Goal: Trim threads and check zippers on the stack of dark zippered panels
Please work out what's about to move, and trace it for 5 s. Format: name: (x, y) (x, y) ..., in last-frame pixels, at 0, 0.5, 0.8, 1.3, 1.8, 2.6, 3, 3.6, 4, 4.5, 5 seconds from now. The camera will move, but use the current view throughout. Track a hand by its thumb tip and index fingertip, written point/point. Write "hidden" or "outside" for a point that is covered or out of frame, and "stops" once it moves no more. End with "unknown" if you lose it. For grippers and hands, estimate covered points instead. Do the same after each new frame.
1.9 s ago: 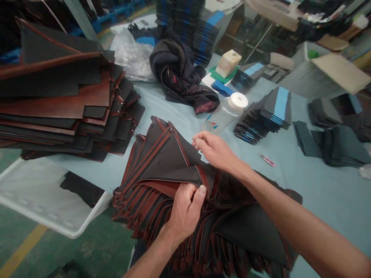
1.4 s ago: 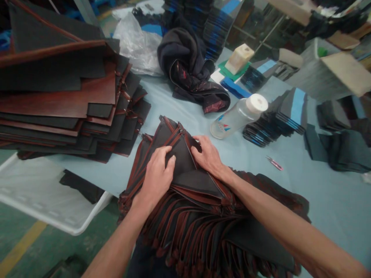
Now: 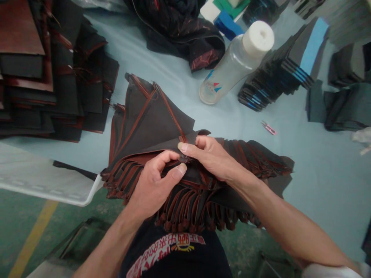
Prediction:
dark panel with red-brown zipper: (187, 164) (183, 167) (183, 168) (185, 166) (178, 158) (180, 159) (169, 147) (170, 146) (170, 146) hidden hidden
dark panel with red-brown zipper: (161, 122) (161, 122) (161, 122) (161, 122) (161, 122) (161, 122) (161, 122) (157, 121) (162, 118) (165, 134) (173, 141)
left hand: (185, 165)/(186, 165) (183, 166)/(183, 165) (182, 163)/(182, 166) (185, 154)/(181, 168) (175, 146)/(172, 167) (174, 146)/(178, 166) (177, 152)/(173, 171) (140, 117)/(138, 111) (150, 114)/(151, 112) (160, 117)/(160, 118) (171, 144)/(170, 151)
right hand: (172, 148)/(181, 156) (169, 152)/(180, 158) (170, 153)/(179, 157) (176, 143)/(188, 159) (170, 161)/(186, 162) (185, 145)/(189, 157) (182, 119)/(184, 126) (165, 109)/(164, 103) (163, 110)/(165, 104) (166, 123)/(174, 126) (177, 118)/(179, 146)

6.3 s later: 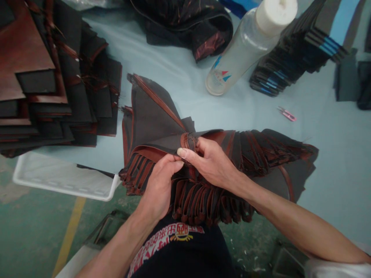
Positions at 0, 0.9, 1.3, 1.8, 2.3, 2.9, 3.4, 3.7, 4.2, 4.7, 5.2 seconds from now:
dark panel with red-brown zipper: (181, 151) (180, 141) (180, 141) (181, 140) (182, 142) (181, 138) (184, 139) (184, 140) (174, 139) (167, 131) hidden
dark panel with red-brown zipper: (154, 114) (154, 114) (154, 114) (154, 114) (154, 114) (154, 114) (154, 114) (154, 114) (154, 114) (142, 111) (145, 106)
left hand: (184, 162)/(186, 163) (190, 147)/(186, 154) (187, 144)/(185, 152) (183, 145)/(184, 146) (184, 146)/(184, 150) (191, 140)/(179, 157) (184, 137)/(183, 155) (182, 139)/(181, 155) (188, 148)/(184, 155) (118, 104)/(119, 101) (128, 105)/(132, 101)
right hand: (177, 150)/(188, 157) (186, 128)/(196, 150) (187, 155)/(193, 158) (185, 154)/(192, 160) (187, 153)/(199, 160) (184, 146)/(196, 157) (189, 146)/(199, 153) (189, 142)/(199, 152) (178, 136)/(190, 149) (176, 132)/(192, 141) (156, 99)/(150, 83)

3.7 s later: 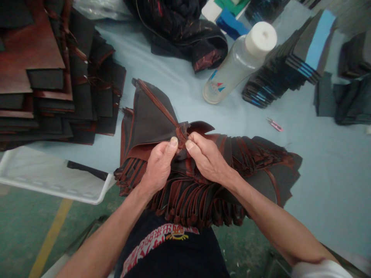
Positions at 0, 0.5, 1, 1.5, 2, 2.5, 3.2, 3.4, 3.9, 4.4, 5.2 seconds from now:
dark panel with red-brown zipper: (181, 141) (173, 140) (169, 135) hidden hidden hidden hidden hidden hidden hidden hidden
dark panel with red-brown zipper: (153, 114) (153, 114) (140, 109) (143, 106) (141, 105) (141, 114) (143, 125) (144, 126) (145, 130) stops
left hand: (179, 139)/(178, 155) (185, 149)/(180, 155) (122, 105)/(122, 103) (130, 107)/(135, 103) (137, 101)/(146, 106) (142, 117)/(145, 113) (153, 137)/(159, 142) (152, 139)/(158, 142) (148, 141)/(154, 148) (152, 143)/(155, 146) (147, 134)/(146, 136)
right hand: (186, 142)/(194, 152) (175, 137)/(186, 150) (173, 134)/(189, 143) (157, 103)/(152, 88) (156, 101)/(148, 91) (153, 108)/(143, 94) (137, 109)/(166, 136) (133, 119)/(164, 136) (141, 127)/(163, 141) (146, 129)/(165, 142) (150, 139)/(158, 142)

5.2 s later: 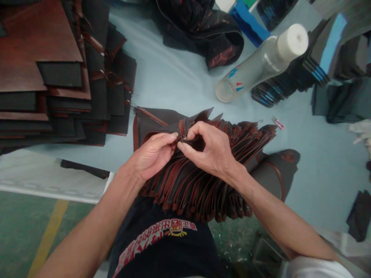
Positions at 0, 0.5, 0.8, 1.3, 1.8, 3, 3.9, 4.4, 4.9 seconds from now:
dark panel with red-brown zipper: (183, 133) (180, 131) (180, 128) (183, 128) (184, 130) (184, 133) (183, 134) (181, 131) (188, 121)
dark panel with red-brown zipper: (152, 124) (152, 124) (152, 124) (152, 124) (152, 124) (152, 124) (152, 124) (159, 125) (165, 129)
left hand: (181, 137)/(178, 138) (182, 134)/(179, 136) (183, 131)/(183, 139) (187, 127)/(181, 143) (191, 132)/(182, 143) (191, 143)/(186, 150) (190, 153)/(183, 158) (146, 125)/(142, 123) (152, 123)/(157, 123)
right hand: (181, 141)/(190, 144) (183, 138)/(190, 143) (186, 133)/(194, 139) (186, 139)/(195, 141) (187, 140)/(192, 145) (179, 125)/(198, 137) (183, 138)/(190, 146) (184, 136)/(192, 147) (190, 122)/(197, 99)

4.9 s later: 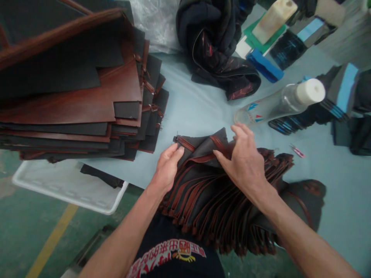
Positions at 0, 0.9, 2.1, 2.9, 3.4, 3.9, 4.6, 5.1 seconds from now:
dark panel with red-brown zipper: (191, 151) (194, 170) (192, 169) (191, 170) (193, 167) (190, 166) (192, 165) (193, 165)
left hand: (185, 146)/(187, 146) (202, 180)/(205, 182) (201, 177)/(199, 184) (198, 179)/(194, 181) (197, 171)/(196, 175) (196, 168)/(194, 172) (197, 166)/(195, 169) (200, 170)/(196, 173)
right hand: (218, 148)/(226, 129) (200, 166)/(209, 179) (194, 167)/(208, 179) (192, 166)/(205, 176) (199, 174)/(204, 174) (194, 171)/(198, 173) (196, 167)/(202, 171) (199, 170)/(200, 172)

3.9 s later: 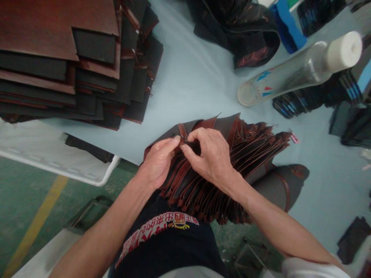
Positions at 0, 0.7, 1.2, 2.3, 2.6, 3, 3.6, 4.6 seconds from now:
left hand: (186, 137)/(183, 144) (188, 135)/(185, 141) (191, 140)/(186, 145) (190, 141)/(186, 143) (190, 146)/(185, 145) (189, 138)/(185, 142) (186, 137)/(186, 137) (183, 127)/(183, 136)
right hand: (184, 143)/(188, 145) (186, 139)/(193, 144) (189, 142)/(191, 145) (193, 141)/(195, 145) (186, 143)/(194, 144) (189, 134)/(193, 143) (186, 137)/(189, 143) (183, 135)/(180, 135)

